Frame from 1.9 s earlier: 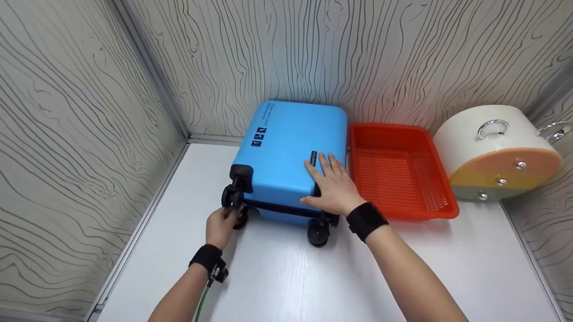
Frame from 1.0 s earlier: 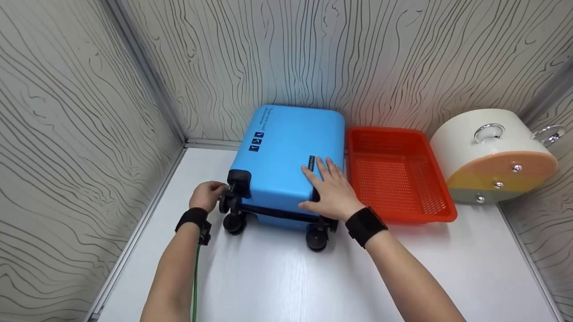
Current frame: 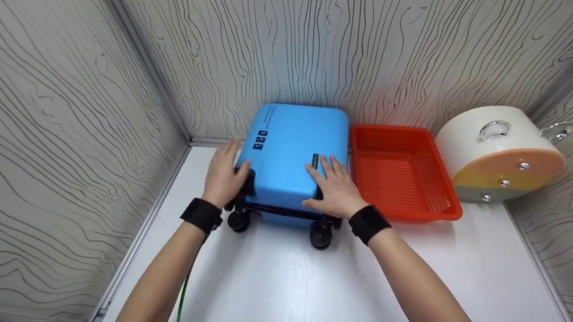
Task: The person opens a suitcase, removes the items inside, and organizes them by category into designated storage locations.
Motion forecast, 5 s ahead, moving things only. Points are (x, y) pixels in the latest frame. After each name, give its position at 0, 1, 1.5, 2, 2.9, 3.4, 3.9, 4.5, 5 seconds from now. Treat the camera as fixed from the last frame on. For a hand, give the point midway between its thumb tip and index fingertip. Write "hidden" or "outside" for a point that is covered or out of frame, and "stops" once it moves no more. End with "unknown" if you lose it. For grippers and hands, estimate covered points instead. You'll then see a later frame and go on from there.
blue hard-shell suitcase: (292, 163) (292, 163) (292, 163) (295, 162) (286, 163) (277, 163) (258, 160) (248, 165) (250, 170)
left hand: (257, 162) (302, 202) (302, 202) (308, 200) (287, 187) (249, 166) (205, 158) (173, 187) (189, 205)

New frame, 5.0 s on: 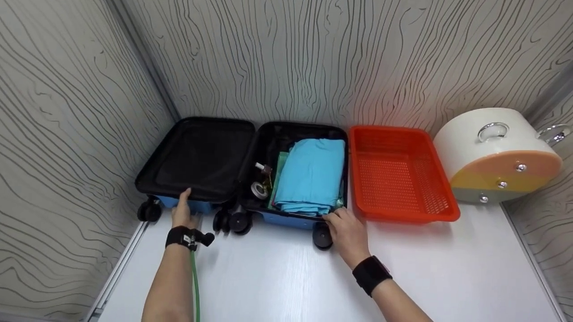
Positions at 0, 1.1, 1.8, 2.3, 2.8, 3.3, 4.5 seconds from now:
orange-red plastic basket: (400, 174) (400, 174) (398, 174) (389, 180) stops
left hand: (188, 206) (191, 186) (294, 214) (294, 214) (295, 211) (280, 189) (294, 188)
right hand: (332, 227) (330, 224) (375, 220) (362, 227) (362, 220) (347, 190) (336, 186)

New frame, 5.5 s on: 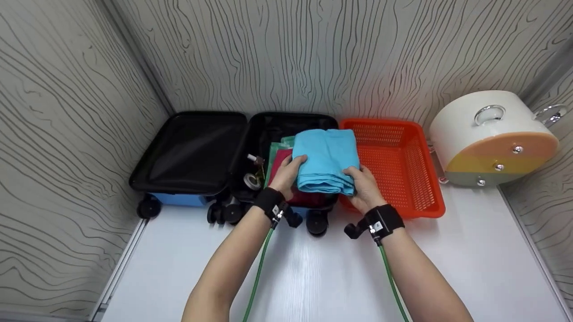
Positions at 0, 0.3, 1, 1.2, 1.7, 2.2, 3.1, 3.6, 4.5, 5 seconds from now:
folded light blue garment: (326, 161) (326, 167) (353, 153) (365, 154) (375, 162) (380, 169) stops
folded crimson garment: (283, 165) (283, 165) (283, 165) (283, 165) (283, 165) (283, 165) (283, 165) (283, 165) (298, 170) (299, 168)
left hand: (305, 164) (310, 174) (331, 160) (343, 161) (360, 164) (365, 165) (310, 154) (285, 173) (286, 189) (283, 182)
right hand: (354, 173) (354, 177) (386, 170) (399, 172) (406, 179) (416, 186) (381, 164) (333, 183) (317, 192) (317, 188)

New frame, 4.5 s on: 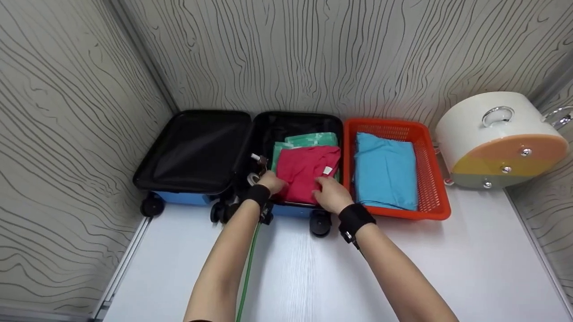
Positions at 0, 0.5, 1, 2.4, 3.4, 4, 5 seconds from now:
folded crimson garment: (306, 174) (307, 171) (308, 170) (347, 140) (387, 165) (384, 174) (386, 178)
left hand: (289, 189) (287, 182) (290, 178) (341, 154) (375, 180) unknown
right hand: (321, 193) (321, 188) (322, 186) (354, 164) (408, 181) (415, 193) (393, 184)

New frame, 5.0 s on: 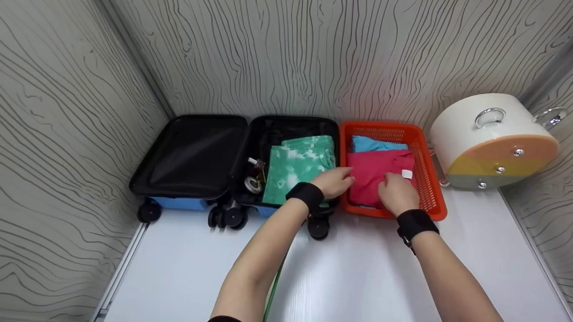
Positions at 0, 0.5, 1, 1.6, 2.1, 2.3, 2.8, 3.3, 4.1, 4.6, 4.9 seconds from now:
left hand: (361, 180) (306, 172) (277, 193) (279, 202) (280, 188) (277, 182) (275, 181) (282, 186) (276, 173) (276, 173) (277, 169)
right hand: (389, 186) (355, 180) (329, 196) (331, 196) (333, 196) (334, 190) (337, 183) (325, 191) (336, 191) (330, 193) (333, 187)

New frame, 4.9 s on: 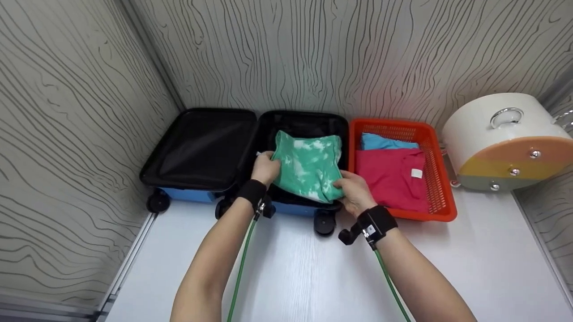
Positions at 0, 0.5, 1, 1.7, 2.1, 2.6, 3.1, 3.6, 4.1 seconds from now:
green tie-dye garment: (308, 166) (327, 147) (369, 142) (396, 160) (397, 167) stops
left hand: (285, 164) (302, 150) (343, 150) (373, 168) (374, 182) (373, 200) (382, 206) stops
right hand: (341, 184) (364, 170) (409, 170) (437, 187) (442, 191) (433, 205) (424, 210) (425, 211) (425, 206)

